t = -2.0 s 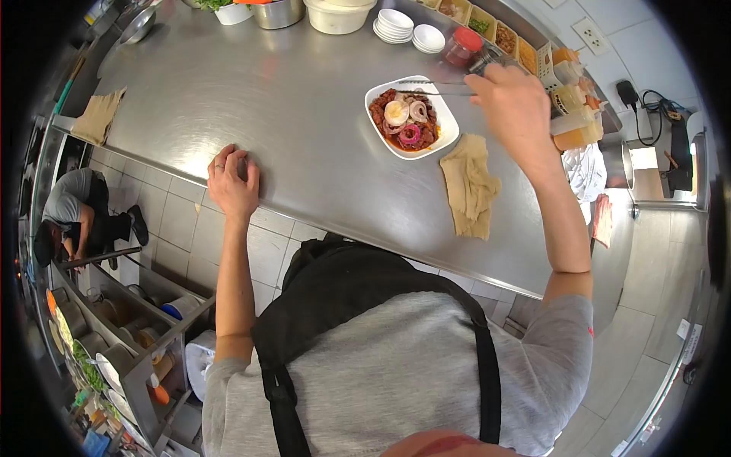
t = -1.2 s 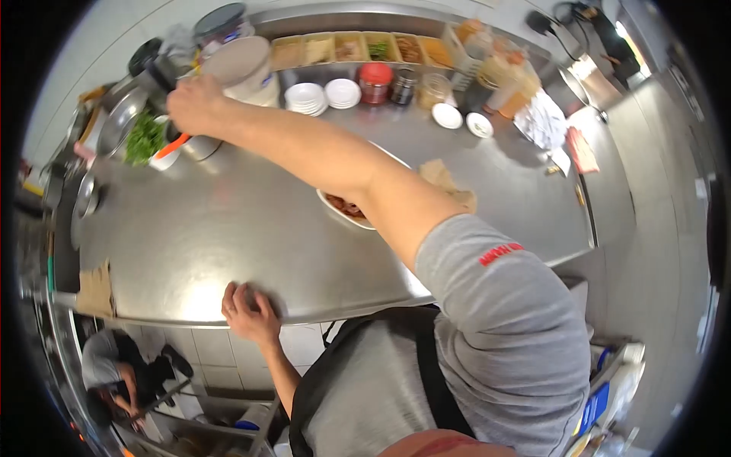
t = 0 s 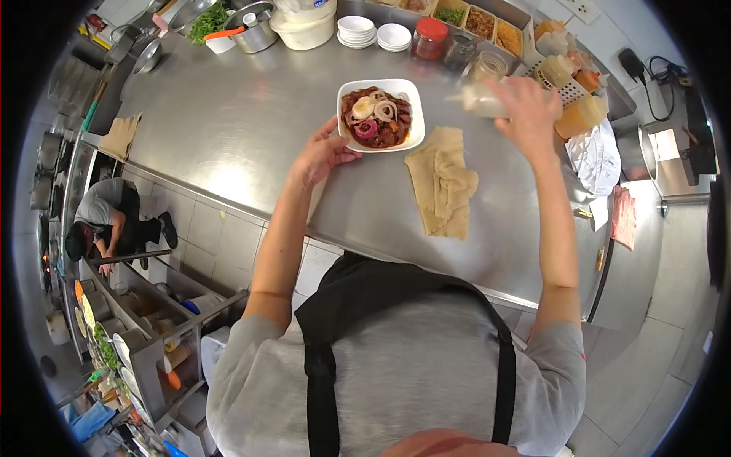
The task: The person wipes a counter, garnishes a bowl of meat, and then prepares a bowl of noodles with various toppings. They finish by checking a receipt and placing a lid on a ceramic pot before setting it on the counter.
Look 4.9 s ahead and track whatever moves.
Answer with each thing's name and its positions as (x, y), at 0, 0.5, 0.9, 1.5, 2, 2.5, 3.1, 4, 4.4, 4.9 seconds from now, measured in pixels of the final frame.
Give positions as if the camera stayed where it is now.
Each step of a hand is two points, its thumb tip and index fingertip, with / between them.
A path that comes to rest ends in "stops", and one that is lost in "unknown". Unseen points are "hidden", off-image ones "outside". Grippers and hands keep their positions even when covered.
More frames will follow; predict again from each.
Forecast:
square white bowl of meat: (380, 115) (384, 109) (388, 109) (396, 112) (419, 132) (554, 277) (612, 281) (651, 275) stops
translucent squeeze bottle: (493, 101) (478, 87) (549, 126) (546, 141) stops
tan cloth: (442, 182) (442, 182) (442, 182) (438, 164) (428, 190) (503, 237) stops
left hand: (345, 135)/(345, 117) (367, 149)/(352, 127) (380, 142)/(368, 117) (372, 151)/(369, 119) (374, 158)/(390, 127) (518, 278)/(541, 252) (606, 287)/(603, 284) (597, 360)/(596, 357) (581, 352)/(580, 352) (596, 340)/(591, 344)
right hand: (501, 112)/(494, 80) (470, 94)/(450, 71) (535, 125)/(560, 108) (427, 178)/(438, 160) (472, 145)/(446, 129) (516, 315)/(539, 311) (497, 456)/(498, 456) outside outside outside

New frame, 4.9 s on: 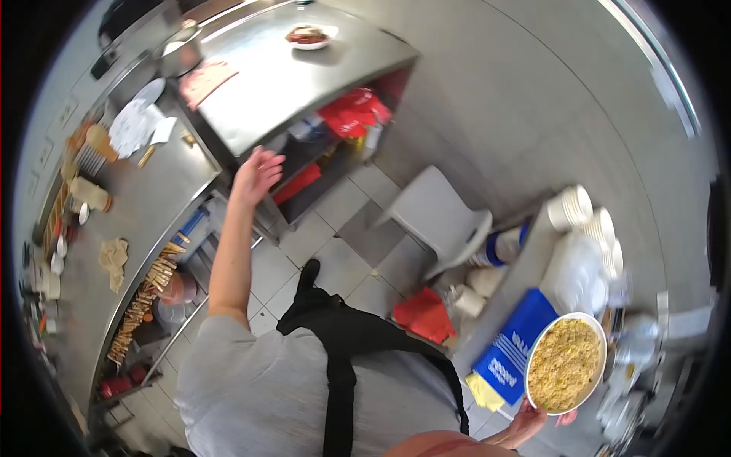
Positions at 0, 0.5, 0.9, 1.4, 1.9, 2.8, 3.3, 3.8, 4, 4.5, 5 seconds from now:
round white bowl of fried rice: (565, 363) (359, 118) (286, 86) (271, 73) stops
white plate: (148, 93) (148, 93) (148, 93) (148, 93) (146, 102) (147, 105) (143, 101) (152, 100) (156, 115) (169, 151) (206, 176)
white paper sheet: hidden (171, 46) (171, 46) (171, 46) (171, 56) (186, 36) (186, 24) (150, 80) (147, 103) (149, 153) (192, 176)
left hand: (258, 148)/(269, 156) (234, 118)/(246, 111) (214, 112)/(219, 103) (155, 90)/(154, 92) (149, 92)/(147, 95) (155, 95)/(151, 103) (147, 88)/(142, 92) (139, 96)/(135, 100) (134, 117)/(132, 120) (98, 202)/(101, 207) (111, 154)/(117, 152)
right hand: (541, 403)/(546, 391) (389, 155)/(390, 148) (319, 94)/(315, 96) (218, 23)/(218, 22) (174, 59)/(174, 58) (184, 27)/(184, 28) (186, 21)/(183, 21) (152, 71)/(146, 73) (152, 85)/(147, 82) (158, 127)/(162, 129) (206, 168)/(212, 169)

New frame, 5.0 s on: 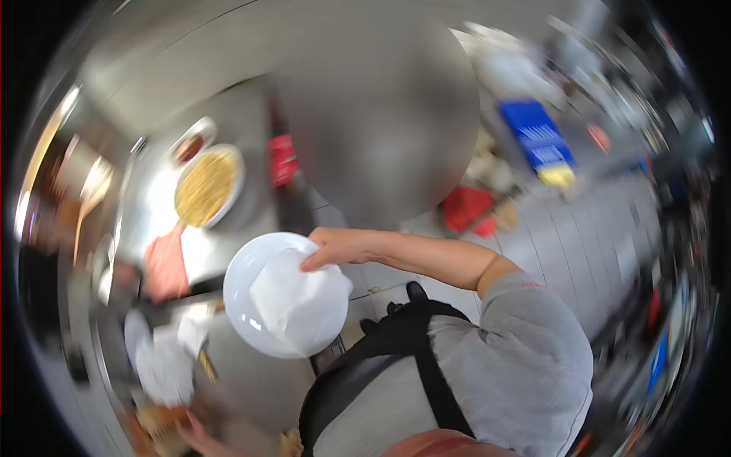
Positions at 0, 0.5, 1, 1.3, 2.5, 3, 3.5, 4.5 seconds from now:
white plate: (287, 295) (566, 233) (629, 240) (641, 238) (645, 149) (625, 136) (613, 131) (621, 134)
white paper sheet: (297, 295) (562, 240) (626, 246) (640, 242) (643, 151) (624, 138) (614, 132) (620, 133)
left hand: (175, 412)/(175, 405) (240, 221)/(227, 222) (571, 101)/(559, 90) (633, 186)/(635, 182) (637, 143)/(636, 138) (622, 133)/(621, 128) (621, 139)/(618, 139) (622, 145)/(619, 147)
right hand: (303, 272)/(300, 272) (577, 238)/(567, 234) (637, 252)/(630, 253) (648, 249)/(644, 250) (649, 147)/(644, 150) (640, 134)/(636, 135) (650, 143)/(647, 143) (654, 155)/(651, 153)

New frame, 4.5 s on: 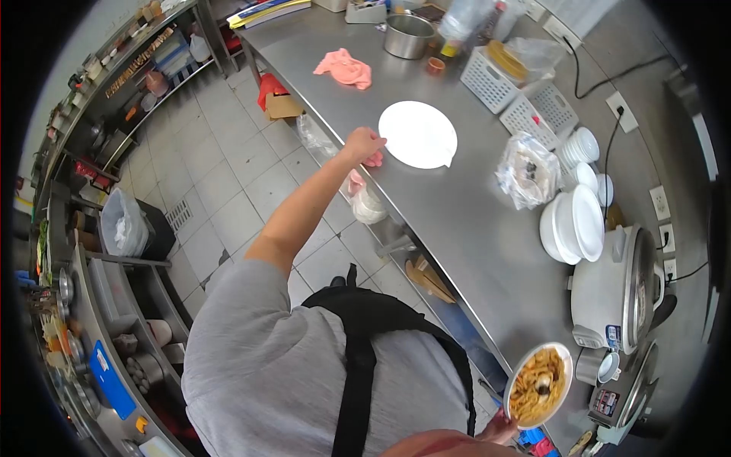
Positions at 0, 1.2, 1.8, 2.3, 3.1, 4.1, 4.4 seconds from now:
round white bowl of noodles: (538, 385) (224, 20) (170, 29) (137, 38) (114, 55) (115, 52) (118, 47)
left hand: (385, 141)/(379, 143) (190, 287)/(194, 289) (124, 125)/(125, 133) (114, 112)/(113, 117) (105, 68)/(105, 72) (114, 60)/(112, 64) (117, 55)/(115, 59)
right hand: (518, 414)/(522, 404) (255, 25)/(255, 29) (188, 28)/(188, 31) (150, 32)/(150, 36) (123, 50)/(127, 50) (146, 30)/(146, 28) (134, 36)/(133, 39)

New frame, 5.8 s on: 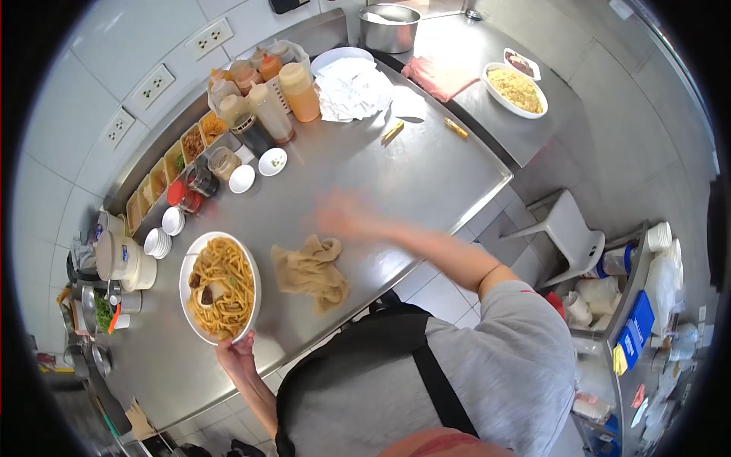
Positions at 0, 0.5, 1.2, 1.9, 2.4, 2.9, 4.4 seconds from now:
round white bowl of noodles: (219, 288) (221, 294) (212, 310) (210, 311) (209, 313) (203, 319) (212, 311)
pink cloth: (439, 77) (434, 73) (237, 234) (181, 262) (186, 252) (172, 253) (270, 136)
left hand: (228, 337)/(225, 320) (238, 334)/(229, 324) (244, 336)/(231, 335) (211, 342)/(203, 326) (229, 341)/(211, 336) (198, 356)/(189, 354) (210, 354)/(201, 339)
right hand: (330, 218)/(325, 208) (450, 77)/(452, 76) (244, 237)/(243, 236) (186, 252)/(183, 249) (202, 240)/(199, 237) (170, 230)/(167, 223) (319, 75)/(314, 78)

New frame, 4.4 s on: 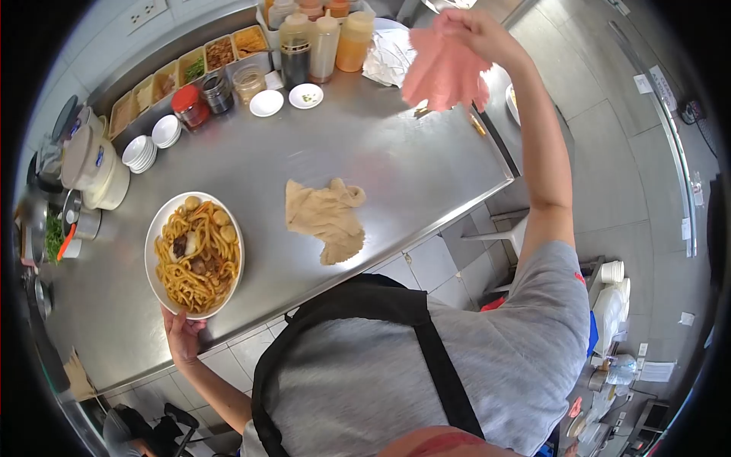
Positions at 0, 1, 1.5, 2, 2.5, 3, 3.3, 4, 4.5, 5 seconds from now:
round white bowl of noodles: (194, 255) (190, 257) (208, 207) (197, 212) (193, 212) (196, 200) (196, 201) (200, 195) (202, 190) (202, 188)
pink cloth: (445, 69) (476, 143) (460, 146) stops
left hand: (182, 310)/(170, 290) (179, 307)/(168, 291) (185, 260)/(171, 246) (180, 263)/(168, 244) (176, 266)/(168, 244) (177, 253)/(167, 231) (176, 253)/(167, 232) (178, 245)/(171, 228) (176, 240)/(172, 222) (176, 240)/(171, 220)
right hand: (442, 38)/(433, 37) (475, 124)/(477, 123) (431, 96)/(430, 93) (220, 57)/(222, 56) (193, 49)/(197, 45) (211, 57)/(218, 48) (210, 69)/(227, 40) (205, 64)/(240, 41) (202, 101)/(208, 95) (211, 63)/(222, 51)

